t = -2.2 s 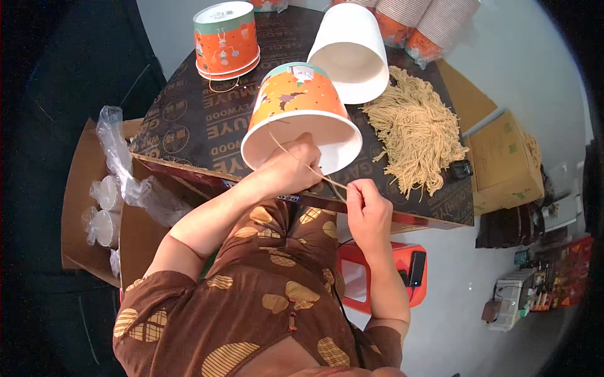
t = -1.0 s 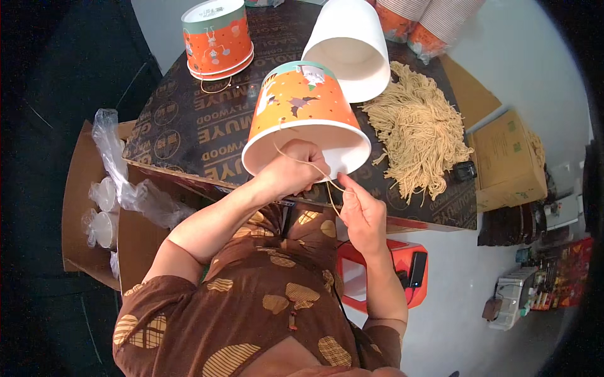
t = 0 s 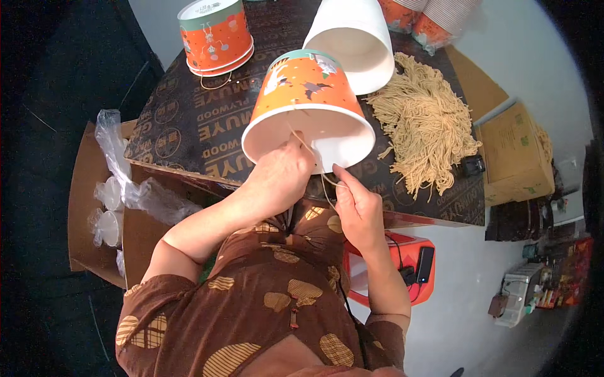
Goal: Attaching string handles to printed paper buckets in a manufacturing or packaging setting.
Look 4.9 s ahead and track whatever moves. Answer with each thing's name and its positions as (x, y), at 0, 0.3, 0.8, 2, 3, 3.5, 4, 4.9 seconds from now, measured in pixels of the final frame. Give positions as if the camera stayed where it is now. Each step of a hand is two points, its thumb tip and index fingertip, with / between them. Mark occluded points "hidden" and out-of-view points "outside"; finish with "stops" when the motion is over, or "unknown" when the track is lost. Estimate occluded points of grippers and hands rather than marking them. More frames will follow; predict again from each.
orange printed paper bucket: (308, 109) (307, 109) (314, 110) (321, 114) (326, 114) (327, 113) (327, 112) (324, 110)
tan string: (318, 165) (321, 163) (322, 156) (328, 156) (285, 165) (292, 166) (288, 161) (284, 176)
left hand: (297, 168)/(299, 162) (302, 169)/(302, 165) (297, 168)/(297, 162) (329, 173)/(326, 175) (331, 167)/(327, 172) (341, 162)/(337, 171) (337, 162)/(334, 169) (333, 169)/(332, 166)
right hand: (339, 185)/(336, 169) (335, 184)/(334, 169) (333, 183)/(334, 167) (374, 169)/(356, 156) (349, 181)/(354, 166) (349, 168)/(347, 161) (347, 170)/(346, 171) (350, 170)/(350, 159)

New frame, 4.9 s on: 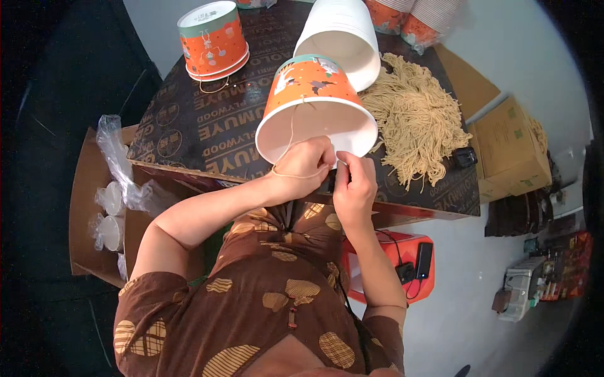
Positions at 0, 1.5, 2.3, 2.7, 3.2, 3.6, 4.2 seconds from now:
orange printed paper bucket: (315, 108) (312, 116) (315, 118) (323, 120) stops
tan string: (280, 172) (279, 169) (281, 162) (288, 157) (294, 168) (293, 174) (292, 167)
left hand: (326, 165)/(325, 161) (316, 159)/(315, 160) (322, 165)/(316, 164) (334, 164)/(325, 173) (327, 180)/(324, 179) stops
right hand: (342, 165)/(342, 154) (335, 175)/(336, 173) (339, 192)/(339, 184) (340, 192)/(340, 184) (343, 185)/(344, 177) (340, 180)/(344, 167) (337, 179)/(337, 169)

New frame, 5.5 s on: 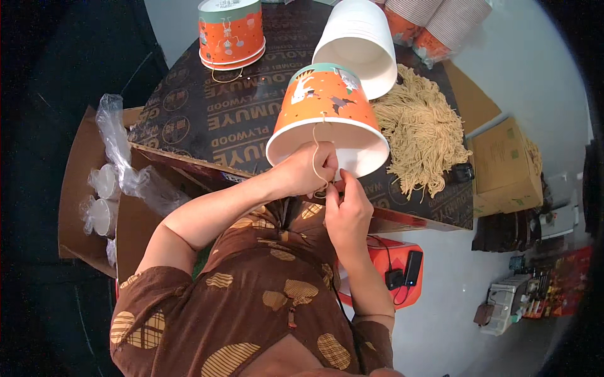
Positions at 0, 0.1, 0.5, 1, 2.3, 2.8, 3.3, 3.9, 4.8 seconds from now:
orange printed paper bucket: (327, 120) (325, 120) (326, 120) (324, 120) (324, 118) (324, 117) (323, 118) (332, 123) (164, 88)
tan string: (316, 171) (315, 171) (314, 171) (311, 171) (314, 175) (313, 175) (319, 170) (311, 159) hidden
left hand: (332, 169)/(327, 175) (331, 168)/(327, 174) (327, 161)/(334, 164) (322, 160)/(329, 158) (323, 172)/(322, 169) (321, 173)/(321, 172) (320, 166)/(317, 168) (312, 175)/(312, 170) (157, 114)/(91, 82)
right hand: (332, 184)/(341, 172) (332, 182)/(339, 173) (333, 181)/(338, 178) (335, 180)/(339, 180) (332, 179)/(334, 177) (332, 178)/(333, 177) (329, 190)/(334, 186) (339, 186)/(348, 195) (351, 181)/(359, 158)

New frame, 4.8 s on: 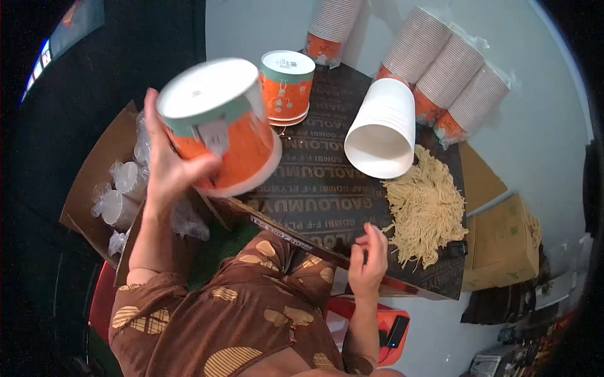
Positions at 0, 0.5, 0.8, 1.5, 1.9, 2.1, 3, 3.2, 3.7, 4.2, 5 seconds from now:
orange printed paper bucket: (220, 127) (254, 38) (276, 50) (285, 76) stops
orange printed paper bucket: (379, 151) (379, 151) (379, 151) (379, 151) (379, 151) (383, 145) (373, 173) (358, 175) (348, 174) (347, 173) (342, 172)
left hand: (214, 151)/(157, 93) (260, 41)/(212, 18) (284, 53)/(234, 26) (281, 80)/(253, 36) (346, 127)/(347, 116) (367, 131)/(370, 122) (345, 148)/(349, 135) (324, 158)/(334, 140) (317, 175)/(315, 167) (316, 174)/(314, 167) (322, 173)/(316, 166)
right hand: (356, 244)/(367, 226) (375, 242)/(371, 235) (373, 242)/(369, 235) (371, 242)/(369, 236) (370, 241)/(369, 234) (370, 242)/(368, 235) (374, 247)/(370, 239) (397, 249)/(396, 247) (421, 248)/(423, 244) (421, 229)/(421, 224) (362, 236)/(364, 237)

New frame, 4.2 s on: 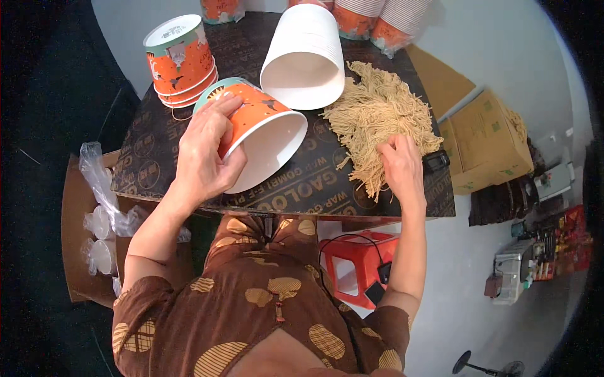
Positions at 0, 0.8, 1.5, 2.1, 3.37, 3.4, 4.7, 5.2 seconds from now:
orange printed paper bucket: (251, 133) (248, 132) (250, 133) (254, 139) (236, 113) (242, 116) (244, 143) (261, 151)
tan string: hidden (307, 182) (303, 188) (296, 201) (297, 199) (298, 197) (287, 197) (335, 198)
left hand: (232, 144)/(222, 138) (237, 140)/(224, 137) (234, 144)/(219, 144) (253, 174)/(239, 183) (252, 161)/(250, 157) (249, 169)/(248, 164) (261, 215)/(261, 205) (271, 210)/(271, 203)
right hand: (387, 154)/(384, 149) (316, 185)/(318, 186) (313, 190)/(310, 194) (308, 194)/(301, 192) (307, 202)/(303, 202) (308, 202)/(305, 202) (296, 188)/(293, 192) (295, 202)/(295, 208)

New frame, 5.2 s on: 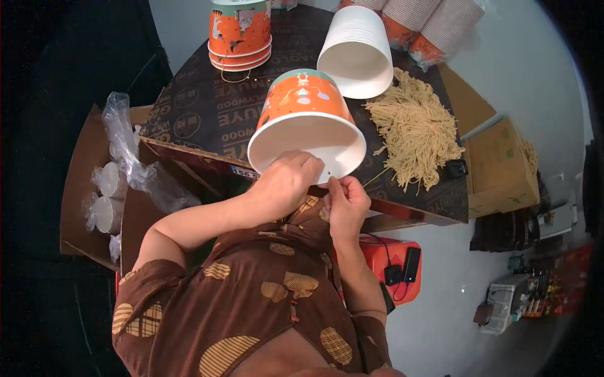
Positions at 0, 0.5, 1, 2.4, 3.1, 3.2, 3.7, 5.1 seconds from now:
orange printed paper bucket: (306, 124) (305, 127) (311, 126) (316, 127) (318, 128) (320, 128) (325, 128) (325, 128)
tan string: (369, 181) (370, 183) (380, 182) (382, 181) (383, 181) (385, 182) (387, 183) (335, 179)
left hand: (309, 180)/(311, 173) (323, 175)/(321, 170) (323, 167)/(320, 166) (321, 171)/(317, 172) (337, 168)/(331, 178) (338, 166)/(332, 179) (336, 174)/(329, 180) (328, 178)/(328, 179)
right hand: (330, 179)/(329, 185) (330, 180)/(328, 186) (340, 178)/(339, 183) (342, 172)/(343, 173) (344, 174)/(347, 173) (345, 178)/(349, 177) (348, 181)/(349, 182) (342, 178)/(339, 174)

